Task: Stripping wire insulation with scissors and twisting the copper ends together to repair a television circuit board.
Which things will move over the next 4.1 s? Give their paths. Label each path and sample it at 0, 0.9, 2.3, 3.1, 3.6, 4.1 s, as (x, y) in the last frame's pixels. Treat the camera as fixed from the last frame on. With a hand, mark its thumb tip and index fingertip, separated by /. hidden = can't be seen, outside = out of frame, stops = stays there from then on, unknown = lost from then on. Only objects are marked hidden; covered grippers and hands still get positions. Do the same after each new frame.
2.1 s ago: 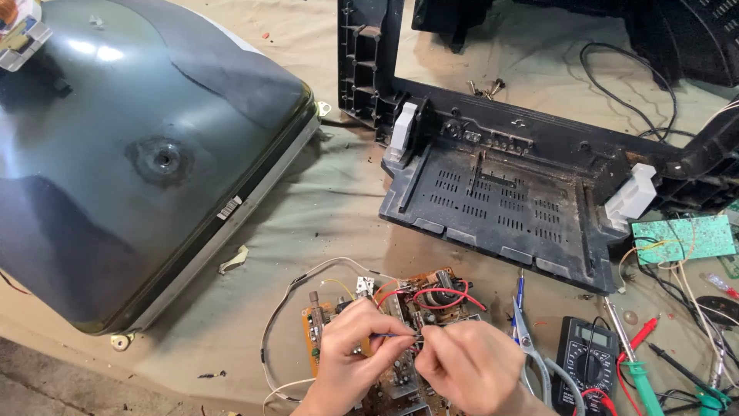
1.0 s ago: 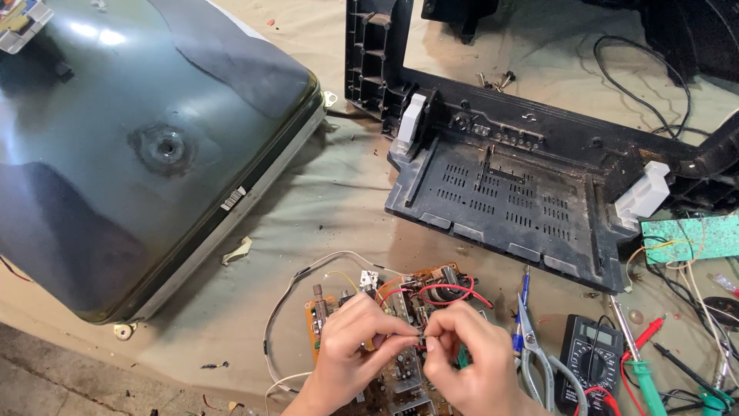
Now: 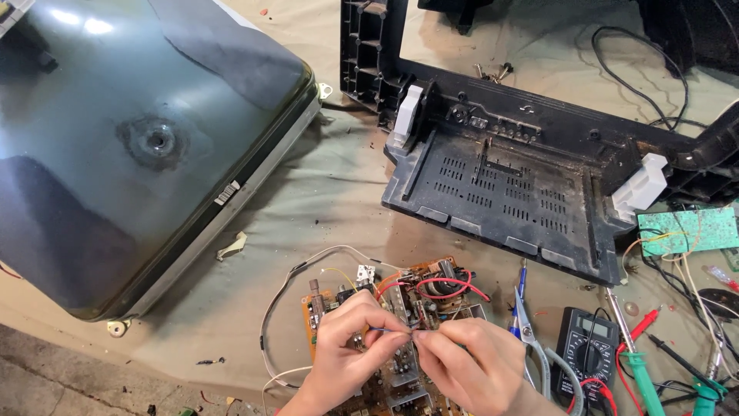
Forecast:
bundle of thin coloured wires: (395, 330) (395, 327) (411, 336) (415, 340) (410, 371) outside
left hand: (405, 328)/(404, 334) (404, 327)/(401, 332) (412, 337)/(407, 332) (413, 337)/(413, 331) (416, 387)/(404, 385) outside
right hand: (418, 339)/(423, 334) (420, 344)/(426, 335) (428, 343)/(438, 347) (436, 352)/(432, 352) (425, 381)/(421, 378) outside

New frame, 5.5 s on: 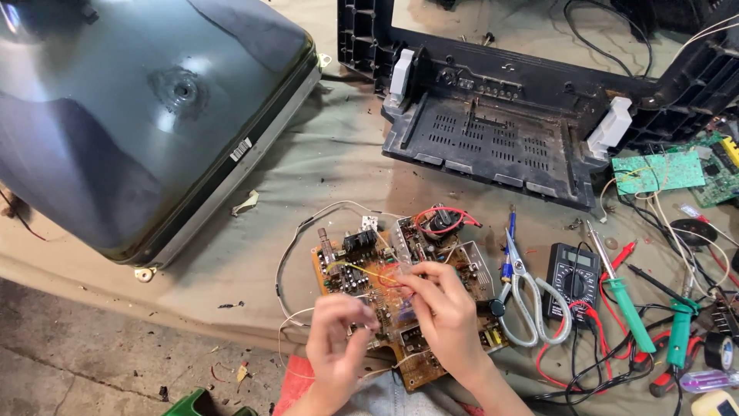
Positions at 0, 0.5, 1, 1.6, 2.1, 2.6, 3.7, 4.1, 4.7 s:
grey-handled scissors: (522, 281) (522, 281) (522, 281) (522, 281) (522, 281) (522, 281) (522, 281) (524, 279) (579, 322)
bundle of thin coloured wires: (387, 283) (420, 306) (426, 311) (428, 312) (394, 317) (406, 303) (445, 312) (439, 294) (445, 308)
left hand: (368, 326)/(363, 307) (415, 311)/(422, 294) (423, 313)/(428, 308) (427, 315)/(431, 307) (369, 286)/(388, 289) (387, 276)/(379, 238) (453, 310)/(473, 314) (434, 291)/(459, 293) (443, 309)/(456, 296)
right hand: (418, 287)/(402, 278) (422, 306)/(410, 294) (430, 323)/(423, 318) (420, 323)/(422, 321) (455, 381)/(447, 375) unknown

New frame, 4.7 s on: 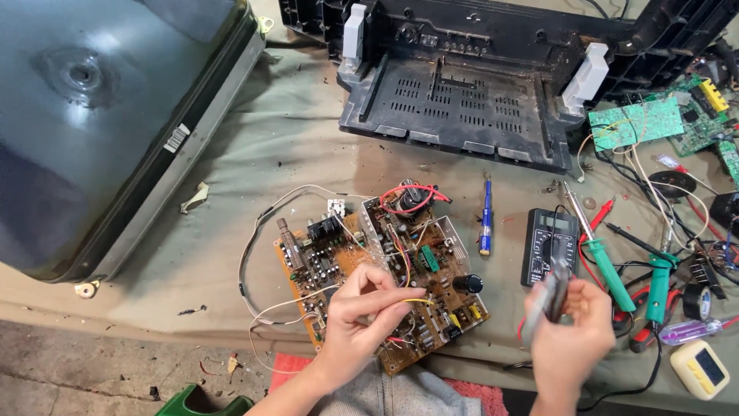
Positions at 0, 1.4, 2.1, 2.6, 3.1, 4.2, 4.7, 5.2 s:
grey-handled scissors: (554, 289) (437, 348) (435, 356) (435, 358) (440, 351) (454, 349) (440, 376) (444, 379)
bundle of thin coloured wires: (406, 303) (400, 301) (404, 308) (406, 313) (403, 313) (400, 328) (397, 321) (398, 320)
left hand: (405, 304)/(417, 289) (402, 304)/(398, 299) (401, 309)/(401, 304) (402, 312)/(401, 311) (402, 312)/(402, 310) (395, 319)/(396, 325) stops
right hand: (536, 292)/(559, 282) (403, 372)/(455, 344) (404, 384)/(448, 344) (411, 391)/(451, 348) (408, 382)/(455, 348) (427, 376)/(477, 334) (451, 412)/(436, 373) (443, 375)/(438, 389)

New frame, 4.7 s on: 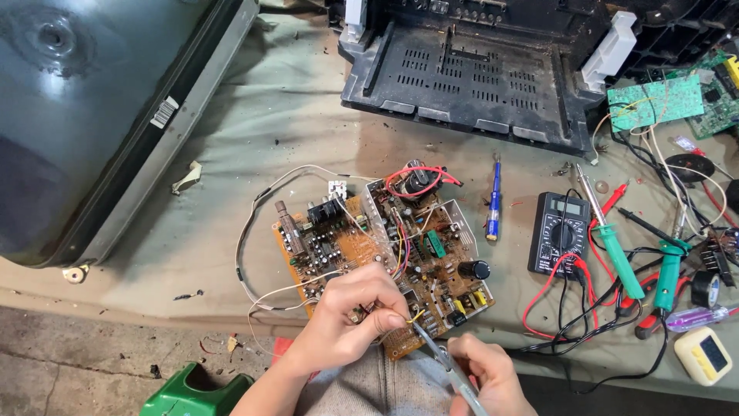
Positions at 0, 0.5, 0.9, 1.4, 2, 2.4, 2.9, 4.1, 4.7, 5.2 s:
grey-handled scissors: (450, 370) (453, 373) (448, 351) (451, 339) (446, 359) (450, 356) (449, 342) (446, 357) (450, 353) (448, 350)
bundle of thin coloured wires: (411, 319) (412, 318) (416, 302) (409, 310) (413, 311) (417, 301) (410, 305) (413, 303) (413, 302) (418, 291)
left hand: (404, 312)/(401, 321) (409, 313)/(406, 318) (402, 303)/(408, 294) (394, 298)/(405, 303) (403, 301)/(405, 308) (414, 302)/(409, 297) (410, 303)/(407, 300) (401, 300)/(407, 303) (404, 299)/(404, 298) (406, 300)/(406, 289)
right hand: (462, 408)/(444, 364) (453, 369)/(446, 380) (421, 386)/(458, 349) (419, 368)/(478, 329) (430, 388)/(450, 362) (474, 388)/(446, 364) (443, 355)/(469, 339) (425, 380)/(450, 349) (426, 393)/(462, 350) (421, 386)/(463, 356)

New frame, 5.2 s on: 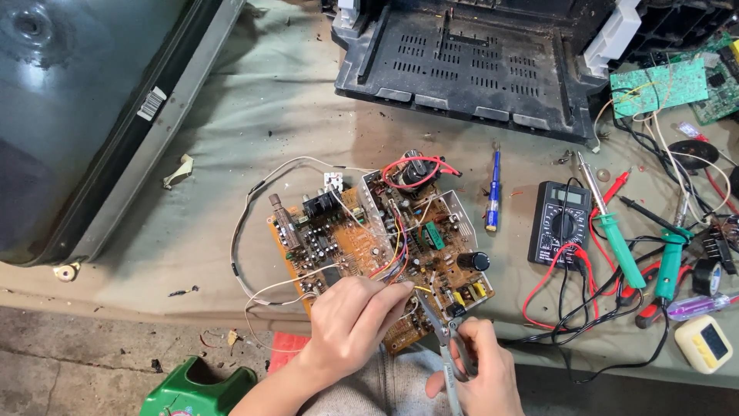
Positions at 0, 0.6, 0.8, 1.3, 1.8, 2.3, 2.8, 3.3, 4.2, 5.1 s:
grey-handled scissors: (447, 344) (451, 348) (452, 346) (454, 345) (457, 358) (455, 364) (447, 373) (440, 374) (441, 376) (455, 338)
bundle of thin coloured wires: (416, 288) (418, 292) (418, 293) (419, 294) (420, 304) (415, 313) (409, 320) (403, 322) (401, 322) (403, 300)
left hand: (404, 297)/(403, 285) (405, 306)/(407, 290) (408, 302)/(407, 290) (407, 304)/(409, 291) (407, 303)/(411, 298) (413, 314)/(416, 305) (407, 319)/(409, 318) (405, 322)/(417, 316) (399, 317)/(416, 314) (413, 298)/(412, 301)
right hand: (420, 380)/(462, 349) (423, 387)/(463, 354) (430, 375)/(464, 352) (424, 377)/(467, 349) (460, 395)/(456, 361) (443, 362)/(450, 370) (491, 396)/(427, 379) (430, 365)/(437, 374) (436, 386)/(447, 381) (420, 356)/(480, 335)

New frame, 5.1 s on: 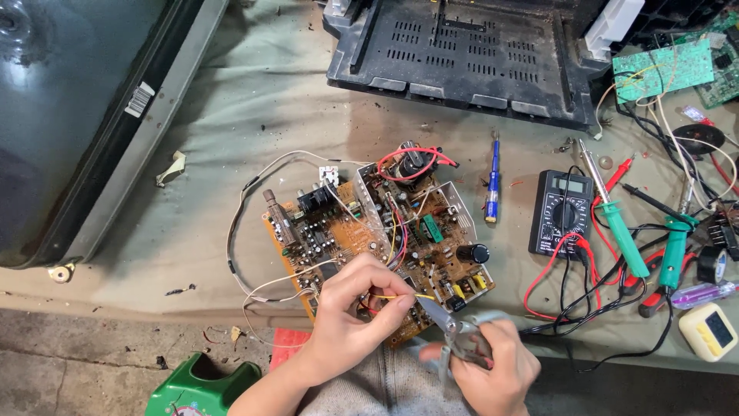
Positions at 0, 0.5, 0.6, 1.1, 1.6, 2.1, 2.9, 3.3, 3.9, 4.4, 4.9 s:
grey-handled scissors: (455, 333) (446, 351) (446, 350) (450, 351) (452, 344) (452, 348) (452, 353) (456, 353) (450, 336) (443, 335) (439, 338)
bundle of thin coloured wires: (400, 297) (399, 303) (398, 304) (406, 307) (415, 313) (426, 293) (421, 308) (417, 307) (414, 287) (411, 284) (406, 287)
left hand: (409, 294)/(408, 297) (406, 303)/(402, 310) (407, 302)/(403, 309) (411, 307)/(402, 314) (413, 312)/(412, 308) (416, 306)/(423, 290) (419, 305)/(415, 310) (440, 336)/(416, 318) (455, 319)/(390, 307) (447, 312)/(381, 306) (441, 309)/(376, 310)
right hand: (420, 351)/(480, 329) (422, 393)/(450, 342) (434, 380)/(449, 342) (419, 393)/(457, 354) (433, 387)/(460, 345) (436, 380)/(447, 359) (452, 360)/(442, 354) (504, 388)/(426, 362) (475, 381)/(440, 341) (465, 379)/(436, 345) (463, 381)/(429, 349)

